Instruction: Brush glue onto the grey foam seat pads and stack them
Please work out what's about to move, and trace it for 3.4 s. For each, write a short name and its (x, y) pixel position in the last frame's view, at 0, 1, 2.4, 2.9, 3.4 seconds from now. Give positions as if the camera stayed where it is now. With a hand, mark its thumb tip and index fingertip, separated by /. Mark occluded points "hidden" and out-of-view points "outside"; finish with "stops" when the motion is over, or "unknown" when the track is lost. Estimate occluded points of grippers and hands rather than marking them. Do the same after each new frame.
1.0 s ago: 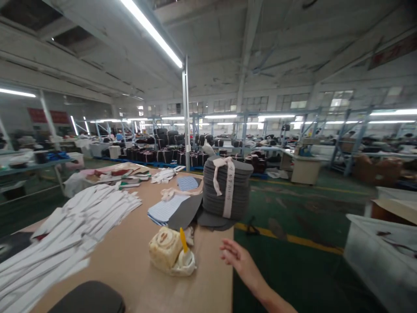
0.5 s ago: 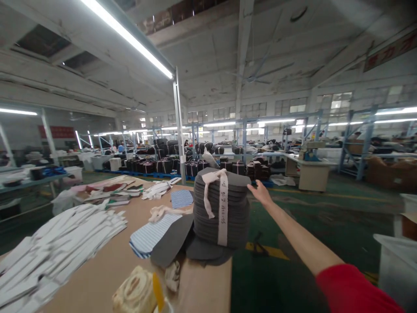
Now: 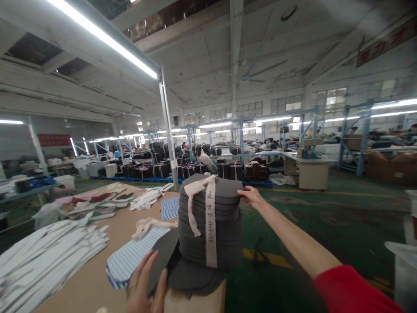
thin stack of grey foam seat pads: (216, 186) (219, 188) (237, 187) hidden hidden
right hand: (237, 192)/(243, 187) (233, 184)/(233, 183) (254, 183)/(254, 182) unknown

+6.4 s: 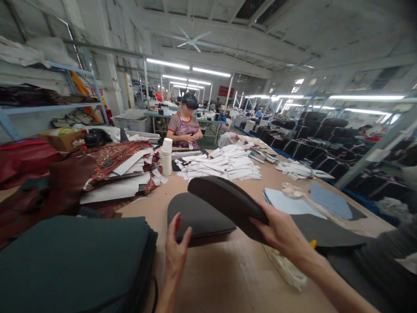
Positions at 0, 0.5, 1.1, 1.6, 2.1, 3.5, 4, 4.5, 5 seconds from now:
thin stack of grey foam seat pads: (229, 204) (210, 226) (217, 216) (205, 194) (204, 203) hidden hidden hidden hidden
left hand: (188, 228)/(179, 215) (189, 220)/(180, 211) (182, 224)/(193, 223) (186, 197)/(178, 192) (179, 196)/(175, 194) unknown
right hand: (251, 221)/(244, 207) (216, 214)/(213, 190) (237, 184)/(236, 182) (225, 188)/(226, 185) (227, 200)/(227, 200) unknown

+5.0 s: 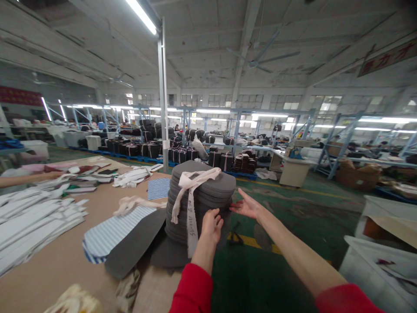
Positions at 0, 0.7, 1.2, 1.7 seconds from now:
thick stack of grey foam seat pads: (204, 184) (205, 184) (213, 186) (219, 192)
left hand: (218, 210)/(216, 207) (197, 186)/(190, 176) (190, 175)/(192, 175) (199, 181)/(198, 180)
right hand: (237, 190)/(235, 199) (227, 181)/(223, 191) (233, 186)/(230, 191) (238, 188)/(235, 193)

